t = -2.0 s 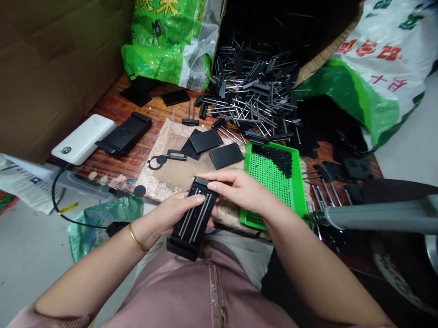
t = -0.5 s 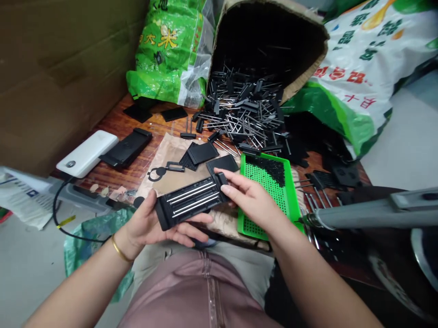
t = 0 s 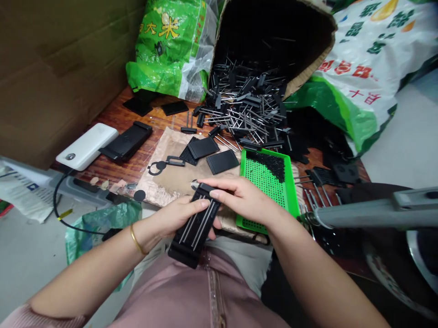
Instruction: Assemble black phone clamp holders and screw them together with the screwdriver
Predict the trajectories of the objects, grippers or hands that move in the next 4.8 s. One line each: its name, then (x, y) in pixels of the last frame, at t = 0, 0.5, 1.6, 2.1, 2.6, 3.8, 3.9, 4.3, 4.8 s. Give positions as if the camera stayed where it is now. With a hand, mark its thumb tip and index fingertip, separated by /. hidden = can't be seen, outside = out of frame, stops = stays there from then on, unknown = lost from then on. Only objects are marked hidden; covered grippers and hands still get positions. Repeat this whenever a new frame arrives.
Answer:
black phone clamp body with metal rods: (196, 225) (195, 222) (191, 191) (185, 192) stops
black clamp cover plate: hidden hidden hidden hidden hidden (222, 173) (223, 173) (223, 174) (188, 203)
left hand: (211, 201)/(217, 212) (213, 202)/(215, 208) (197, 196)/(207, 186) (184, 201)/(206, 182) (182, 197)/(196, 181) (169, 172)/(172, 162) (164, 178)/(166, 168) (157, 178)/(159, 169) (185, 207)/(194, 207)
right hand: (211, 193)/(196, 182) (208, 191)/(194, 182) (256, 153)/(251, 149) (285, 145)/(293, 139) (315, 140)/(317, 141) (235, 174)/(209, 184) (236, 174)/(209, 183) (236, 179)/(214, 185) (191, 233)/(202, 193)

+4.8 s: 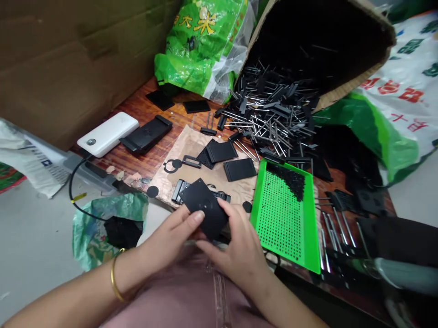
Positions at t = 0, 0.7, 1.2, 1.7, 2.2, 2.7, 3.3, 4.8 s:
black phone clamp body with metal rods: (205, 194) (205, 194) (202, 200) (202, 200) (202, 200) (202, 199) (201, 194) (211, 201)
black clamp cover plate: (204, 208) (202, 224) (201, 199) (202, 198) (202, 198) (201, 199) (202, 197) (210, 196)
left hand: (202, 213)/(210, 214) (194, 242)/(202, 205) (192, 212)/(201, 186) (195, 214)/(202, 186) (195, 214)/(203, 186) (194, 214)/(201, 186) (181, 209)/(195, 200) (201, 212)/(204, 208)
right hand: (204, 240)/(220, 200) (211, 241)/(215, 209) (210, 213)/(213, 190) (211, 213)/(214, 190) (210, 214)/(214, 191) (208, 215)/(213, 190) (215, 223)/(209, 208) (230, 211)/(238, 190)

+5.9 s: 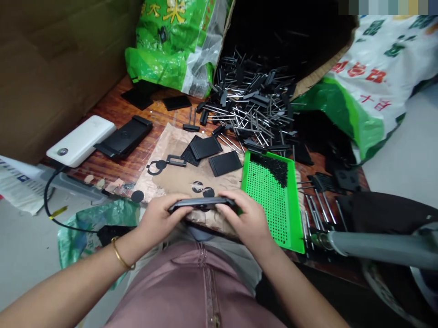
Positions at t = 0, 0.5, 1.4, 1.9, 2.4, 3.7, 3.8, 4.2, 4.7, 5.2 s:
black phone clamp body with metal rods: (203, 204) (196, 207) (194, 211) (202, 215) (229, 234) (223, 222) stops
black clamp cover plate: (203, 200) (196, 204) (195, 211) (202, 213) (229, 232) (223, 222) stops
gray electric screwdriver: (383, 247) (383, 247) (383, 247) (383, 247) outside hidden hidden (415, 213) hidden hidden
left hand: (192, 206)/(193, 202) (195, 209)/(200, 197) (204, 190)/(208, 184) (212, 200)/(217, 190) (242, 218)/(248, 214) (234, 207)/(239, 205) (235, 207)/(240, 205) (235, 208)/(238, 206) stops
right hand: (216, 204)/(216, 195) (206, 211)/(204, 206) (263, 191)/(248, 193) (306, 197)/(296, 188) (388, 211)/(432, 192) outside/(362, 198) outside/(366, 194) (388, 204)/(312, 176) (377, 219)/(298, 192) (337, 196)/(299, 164)

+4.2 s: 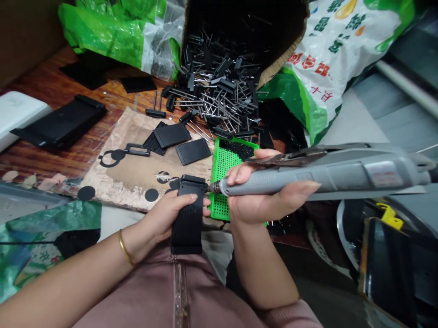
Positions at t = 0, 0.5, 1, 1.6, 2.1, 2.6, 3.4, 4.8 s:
black clamp cover plate: (188, 215) (189, 216) (189, 215) (185, 213) (187, 215) (187, 217) (188, 206) (188, 214)
gray electric screwdriver: (318, 175) (315, 179) (315, 165) (284, 143) (297, 160) hidden (325, 204) (272, 168)
right hand: (314, 176)/(258, 157) (302, 190)/(245, 173) (273, 172)/(248, 145) (276, 171)/(233, 158) (261, 188)/(241, 143) (261, 191)/(228, 175) (315, 211)/(267, 182) (313, 174)/(230, 161)

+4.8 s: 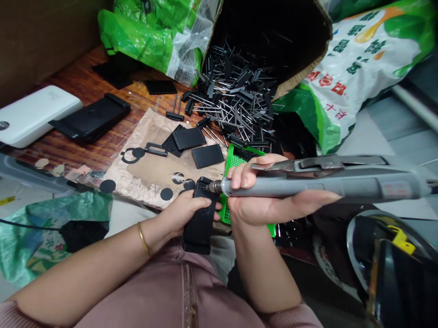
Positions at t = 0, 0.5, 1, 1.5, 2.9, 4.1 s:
black phone clamp body with metal rods: (201, 216) (201, 217) (202, 206) (201, 182) stops
black clamp cover plate: (201, 216) (201, 217) (202, 206) (202, 181) stops
gray electric screwdriver: (322, 182) (318, 185) (340, 213) (405, 227) (354, 224) (342, 225)
left hand: (214, 203)/(217, 199) (215, 205)/(217, 200) (212, 191)/(211, 186) (215, 193)/(217, 187) stops
right hand: (349, 191)/(260, 170) (343, 206)/(251, 180) (385, 240)/(274, 175) outside/(323, 193) (382, 251)/(289, 198) (369, 260)/(270, 209)

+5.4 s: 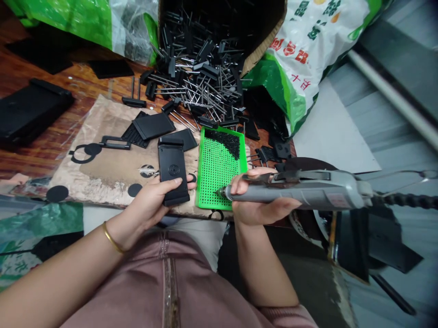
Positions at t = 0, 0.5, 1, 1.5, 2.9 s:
gray electric screwdriver: (298, 190) (293, 187) (275, 181) (272, 183) (360, 148)
left hand: (185, 178)/(190, 175) (161, 165)/(187, 172) (164, 166)/(188, 167) (165, 165)/(189, 166) (153, 157)/(165, 146)

